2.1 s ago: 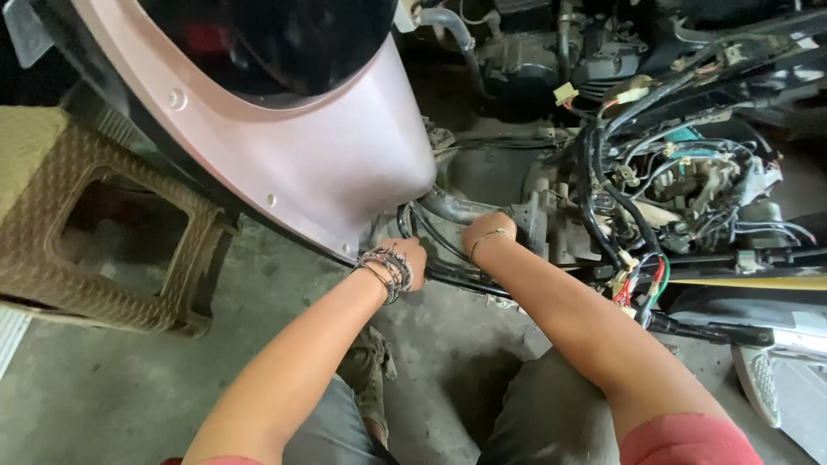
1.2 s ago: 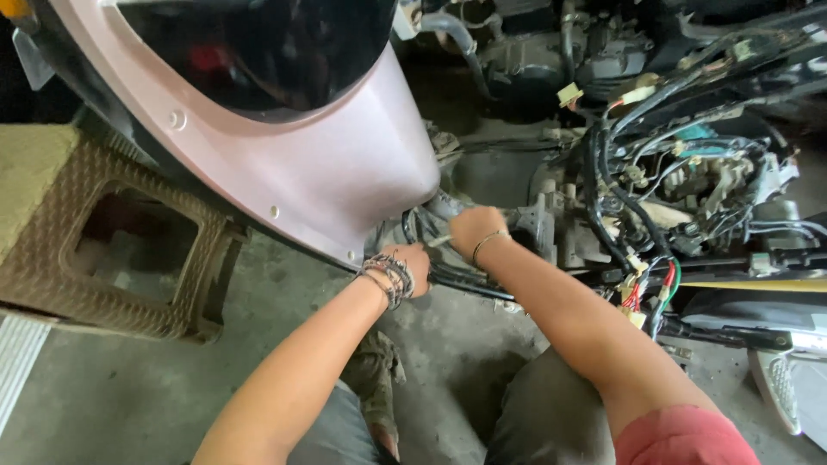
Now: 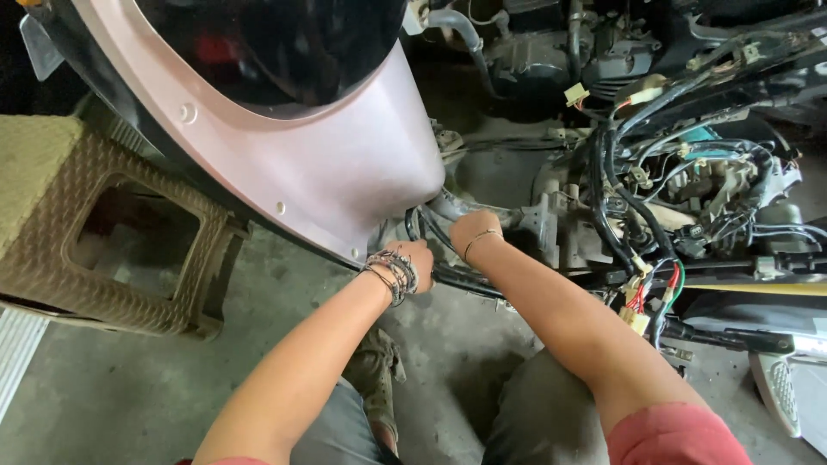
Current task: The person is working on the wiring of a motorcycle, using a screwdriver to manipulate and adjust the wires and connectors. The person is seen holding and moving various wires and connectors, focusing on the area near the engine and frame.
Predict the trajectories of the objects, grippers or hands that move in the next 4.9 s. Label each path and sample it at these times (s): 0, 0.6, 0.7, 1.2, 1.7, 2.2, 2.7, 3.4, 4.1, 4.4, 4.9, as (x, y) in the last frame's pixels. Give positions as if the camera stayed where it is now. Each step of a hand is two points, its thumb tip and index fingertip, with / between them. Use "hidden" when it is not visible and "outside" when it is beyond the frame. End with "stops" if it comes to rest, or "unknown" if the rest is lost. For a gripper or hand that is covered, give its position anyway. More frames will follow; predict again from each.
cream-handled small brush: hidden hidden hidden hidden hidden hidden (488, 229) (512, 205) (614, 202) (662, 201) (647, 183)
black wiring harness with connectors: (616, 247) (616, 247) (616, 247) (616, 247) (616, 247) (616, 247) (616, 247) (616, 247) (616, 247) (629, 233) (611, 222)
left hand: (427, 266)/(413, 272) (431, 278)/(415, 278) (433, 281)/(416, 278) (436, 276)/(419, 270) (435, 279)/(419, 276) (420, 272)/(405, 262) (441, 280)/(422, 273) (456, 259)/(442, 257) (581, 239)/(587, 206) (614, 233)/(632, 194) (584, 211)/(604, 198)
right hand: (468, 240)/(473, 245) (468, 229)/(475, 236) (471, 232)/(478, 240) (472, 225)/(479, 233) (457, 217)/(464, 226) (457, 211)/(464, 223) (506, 212)/(517, 218) (553, 216)/(540, 201) (692, 237)/(679, 223) (686, 240)/(669, 228) (671, 220)/(656, 204)

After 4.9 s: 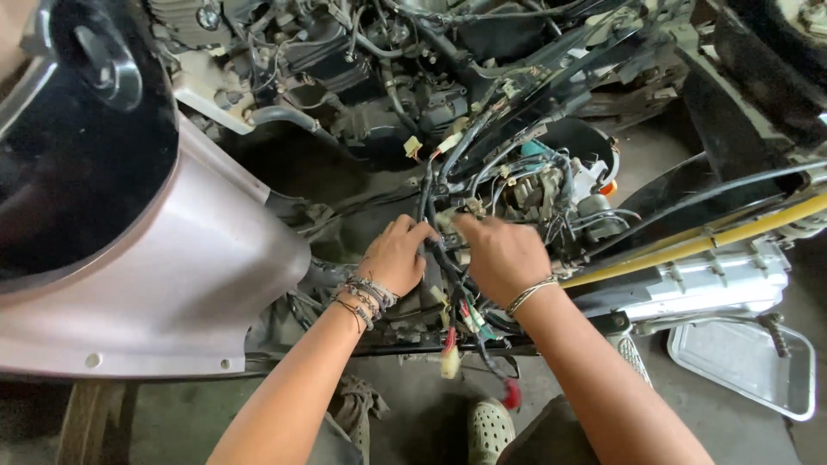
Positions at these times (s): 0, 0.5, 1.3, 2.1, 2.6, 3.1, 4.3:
cream-handled small brush: (450, 221) (462, 235) (472, 234) (492, 220) (483, 211) hidden hidden
right hand: (478, 247)/(465, 236) (475, 259)/(477, 264) (490, 276)/(484, 271) (498, 233)/(509, 232) (484, 226)/(499, 219) (458, 162)/(464, 171) (473, 197)/(479, 201)

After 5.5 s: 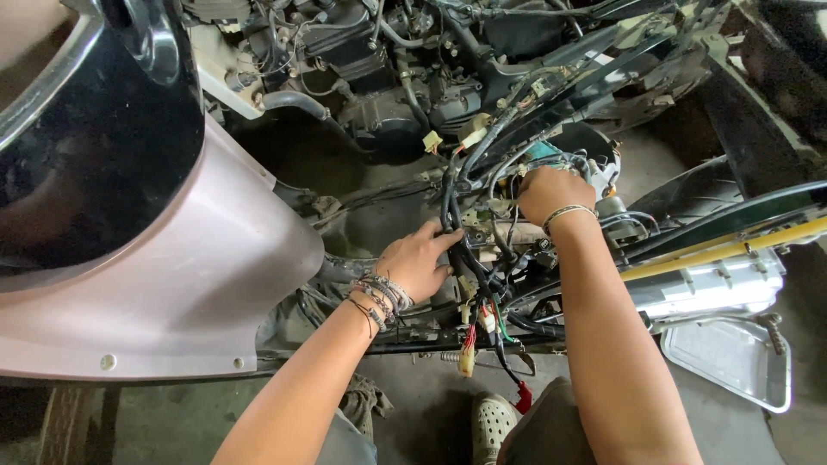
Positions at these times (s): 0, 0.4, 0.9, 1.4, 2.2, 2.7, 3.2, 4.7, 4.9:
cream-handled small brush: hidden hidden hidden (495, 142) (523, 114) (501, 138) (501, 151) (741, 76) (742, 65)
left hand: (450, 268)/(460, 235) (448, 271)/(459, 235) (449, 272)/(460, 234) (450, 273)/(460, 236) (449, 265)/(458, 232) (450, 267)/(458, 232) (449, 266)/(459, 231) (473, 236)/(463, 235) (489, 236)/(494, 227)
right hand: (530, 194)/(524, 194) (508, 200)/(504, 201) (512, 187)/(515, 190) (507, 162)/(508, 155) (526, 140)/(523, 117) (522, 149)/(505, 142) (511, 177)/(498, 157) (754, 78)/(746, 81) (756, 33)/(732, 34)

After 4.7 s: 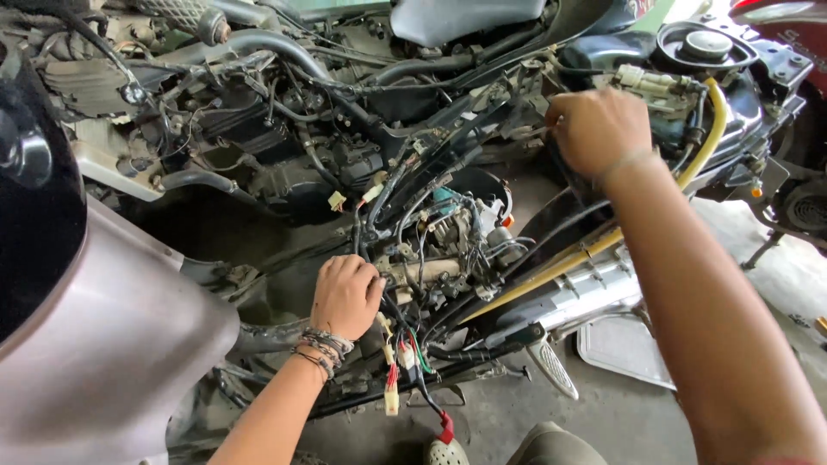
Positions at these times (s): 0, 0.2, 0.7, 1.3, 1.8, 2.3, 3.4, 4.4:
cream-handled small brush: (550, 125) (550, 118) (548, 100) (547, 79) (462, 266) (470, 280) (478, 355) (507, 362)
black wiring harness with connectors: (384, 300) (386, 296) (397, 295) (400, 295) (390, 291) (393, 298) (386, 291) (395, 293)
left hand: (382, 279)/(375, 280) (395, 276)/(400, 268) (399, 277)/(407, 262) (400, 276)/(407, 259) (377, 272)/(376, 252) (337, 287)/(336, 278) (371, 290)/(368, 280) (450, 268)/(442, 253)
right hand: (558, 126)/(556, 128) (557, 94)/(545, 95) (539, 92)/(542, 96) (565, 85)/(562, 78) (476, 281)/(468, 264) (490, 297)/(479, 282) (504, 345)/(518, 365) (528, 353)/(548, 375)

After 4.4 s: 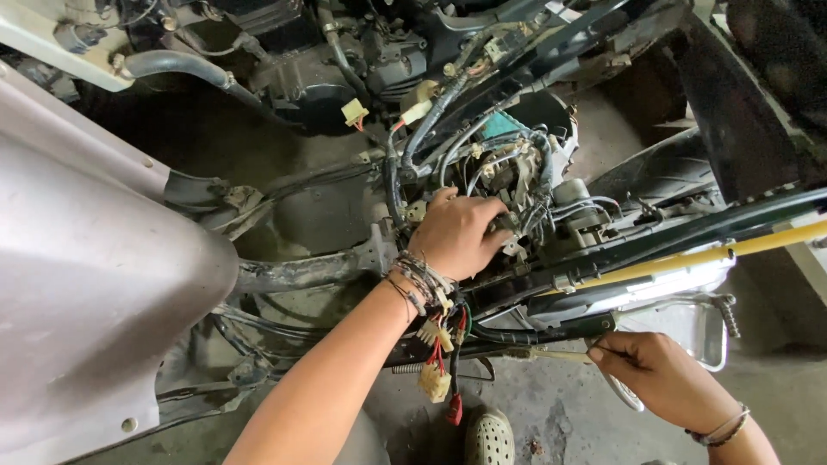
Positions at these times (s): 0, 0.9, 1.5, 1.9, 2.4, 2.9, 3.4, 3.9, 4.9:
cream-handled small brush: (561, 355) (595, 341) (534, 208) (524, 220) (565, 202) (515, 201) (493, 237) (507, 214) (494, 224)
left hand: (513, 236)/(504, 212) (496, 226)/(489, 210) (486, 239)/(481, 225) (496, 231)/(474, 229) (485, 231)/(476, 228) (488, 223)/(471, 221) (483, 232)/(469, 228) (491, 232)/(475, 226) (494, 234)/(474, 226)
right hand: (592, 351)/(611, 381) (651, 355)/(633, 383) (579, 253)/(559, 209) (555, 257)/(546, 222) (611, 250)/(597, 218) (547, 237)/(530, 208) (537, 301)/(507, 256) (530, 273)/(522, 227) (523, 276)/(506, 240)

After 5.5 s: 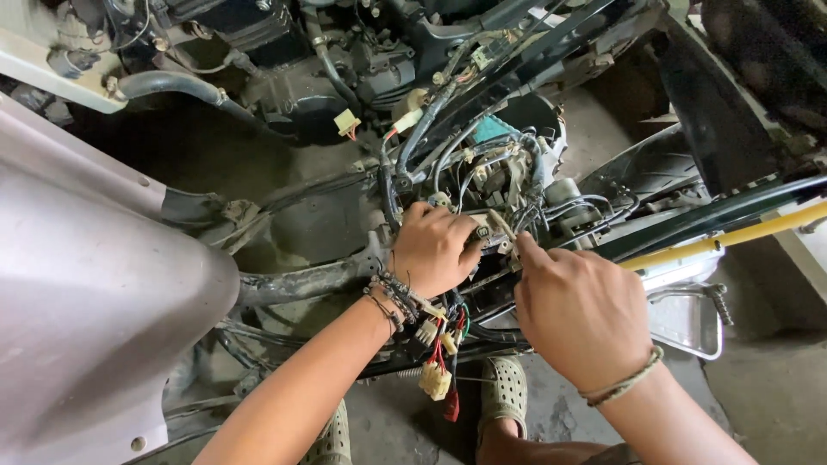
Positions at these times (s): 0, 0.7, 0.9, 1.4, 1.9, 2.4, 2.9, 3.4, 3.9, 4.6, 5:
cream-handled small brush: (505, 227) (525, 242) (528, 240) (519, 247) (505, 256) (515, 215) (528, 212) (554, 189) (525, 209) (567, 192) (572, 199)
left hand: (484, 238)/(476, 229) (481, 255)/(489, 235) (504, 271)/(502, 223) (493, 259)/(489, 224) (489, 256)/(487, 228) (473, 255)/(485, 229) (473, 246)/(479, 221) (472, 221)/(475, 204) (482, 219)/(476, 221) (489, 220)/(476, 224) (466, 256)/(462, 235)
right hand: (527, 270)/(527, 247) (552, 268)/(545, 258) (557, 267)/(552, 251) (547, 280)/(537, 250) (530, 284)/(534, 292) (505, 222)/(507, 219) (518, 217)/(525, 217) (548, 197)/(543, 196) (516, 208)/(515, 200) (566, 195)/(558, 192) (569, 198)/(561, 195)

